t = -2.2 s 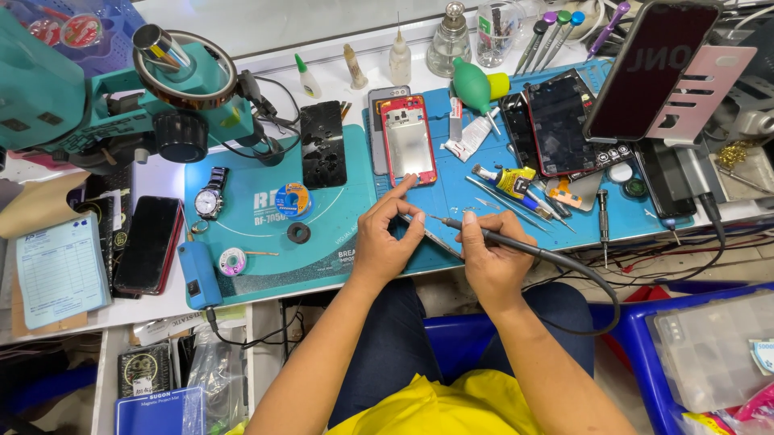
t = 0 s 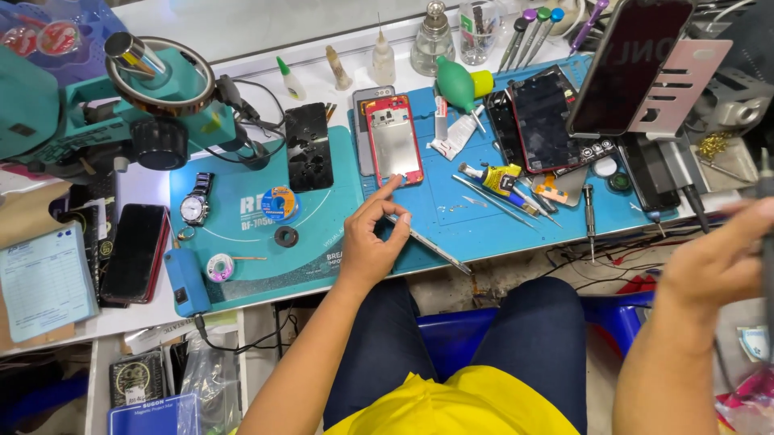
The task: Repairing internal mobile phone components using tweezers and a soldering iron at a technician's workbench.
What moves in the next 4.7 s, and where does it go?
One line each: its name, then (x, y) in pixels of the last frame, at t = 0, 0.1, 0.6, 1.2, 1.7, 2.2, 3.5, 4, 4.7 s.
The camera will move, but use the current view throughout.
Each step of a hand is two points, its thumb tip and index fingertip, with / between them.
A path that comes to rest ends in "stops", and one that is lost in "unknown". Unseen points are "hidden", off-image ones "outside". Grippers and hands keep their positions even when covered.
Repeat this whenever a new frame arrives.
soldering iron: (767, 236) (629, 261) (475, 275) (493, 263) (496, 290) (501, 287) (471, 247) (464, 247) (472, 242)
opened phone chassis with circuit board: (429, 245) (428, 246) (423, 238) (432, 233) (432, 247) (439, 245) (422, 232) stops
left hand: (407, 217)/(406, 221) (407, 217)/(406, 221) (402, 210)/(411, 212) (395, 212)/(413, 203) (372, 206)/(374, 196) (405, 230)/(403, 219) (429, 242)/(411, 205) stops
right hand: (735, 217)/(739, 190) (623, 232)/(613, 226) (437, 255)/(448, 269) (454, 244)/(470, 264) (454, 270)/(469, 291) (458, 266)/(475, 286) (441, 235)/(455, 248) (431, 235)/(446, 250) (449, 224)/(453, 241)

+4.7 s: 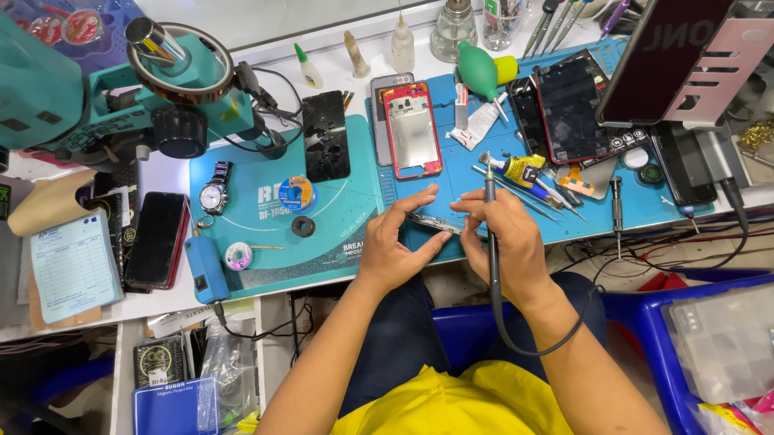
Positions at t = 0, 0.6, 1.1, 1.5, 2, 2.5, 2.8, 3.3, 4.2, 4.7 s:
soldering iron: (492, 236) (494, 230) (494, 231) (492, 231) (492, 234) (493, 233) (497, 233) (502, 229) (507, 254) (505, 251)
opened phone chassis with circuit board: (441, 226) (445, 225) (448, 224) (444, 223) (446, 223) (446, 223) (448, 223) (450, 223) (453, 217) (459, 221)
left hand: (447, 236)/(433, 200) (448, 233)/(440, 206) (445, 224)/(442, 204) (445, 230)/(437, 207) (450, 232)/(446, 214) (451, 232)/(444, 212) (450, 232)/(445, 204) (447, 225)/(448, 206) (441, 217)/(426, 193) (443, 219)/(448, 196)
right hand: (468, 217)/(472, 235) (473, 218)/(475, 233) (473, 217)/(474, 233) (470, 218)/(472, 235) (470, 218)/(472, 235) (470, 218)/(472, 234) (473, 217)/(477, 233) (475, 215)/(481, 228) (469, 230)/(486, 250) (466, 231)/(484, 252)

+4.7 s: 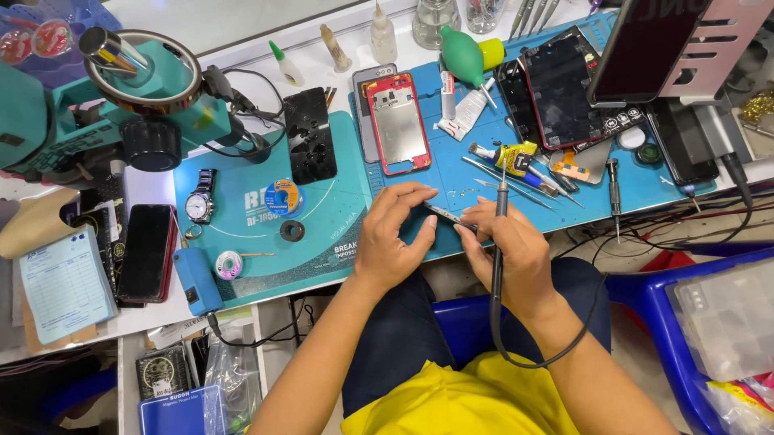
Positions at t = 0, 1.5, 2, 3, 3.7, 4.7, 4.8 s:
soldering iron: (498, 245) (544, 260) (515, 270) (544, 243) (555, 243) (524, 271) (516, 277)
opened phone chassis with circuit board: (450, 216) (445, 203) (465, 210) (470, 219) (457, 212) (443, 217) (442, 216)
left hand: (434, 215)/(437, 191) (438, 215)/(441, 195) (462, 225)/(453, 197) (462, 213)/(465, 206) (457, 216)/(459, 217) (446, 233)/(438, 230) (446, 236)/(436, 226)
right hand: (458, 227)/(477, 247) (497, 231)/(510, 258) (472, 251)/(490, 266) (496, 225)/(519, 242) (500, 226)/(527, 239) (478, 252)/(498, 267) (470, 255)/(490, 271)

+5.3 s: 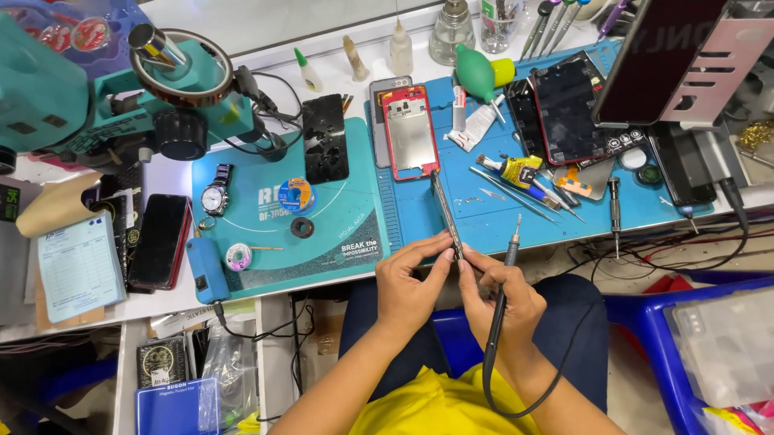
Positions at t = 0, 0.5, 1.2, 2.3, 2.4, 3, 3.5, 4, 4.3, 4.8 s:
soldering iron: (503, 290) (501, 289) (559, 273) outside outside hidden hidden hidden hidden hidden
opened phone chassis with circuit board: (447, 217) (455, 215) (482, 226) (479, 248) (475, 249) (467, 237) (465, 237) (466, 243) (468, 237) (481, 236)
metal tweezers: (512, 195) (512, 195) (512, 195) (512, 195) (512, 195) (512, 195) (512, 195) (511, 197) (544, 165) (591, 130)
left hand: (451, 253)/(453, 240) (454, 243)/(457, 240) (472, 222)/(486, 204) (461, 238)/(471, 233) (456, 239)/(469, 237) (451, 231)/(466, 227) (444, 232)/(462, 228) (441, 233)/(459, 227) (441, 222)/(462, 218) (457, 224)/(476, 220)
right hand: (460, 266)/(480, 285) (452, 268)/(476, 284) (507, 249)/(531, 270) outside outside unknown

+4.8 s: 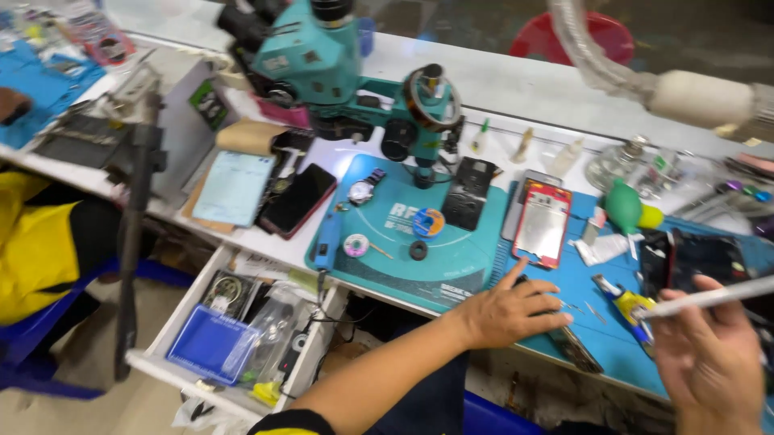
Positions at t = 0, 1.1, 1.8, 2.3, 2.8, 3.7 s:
metal tweezers: (708, 297) (588, 124) (573, 130) (572, 129) (580, 121) (595, 138)
right hand: (683, 307)/(701, 284) (556, 120)/(560, 126) (544, 127)/(554, 130) (543, 126)/(554, 130) (560, 113)/(568, 122) (568, 129)/(583, 134)

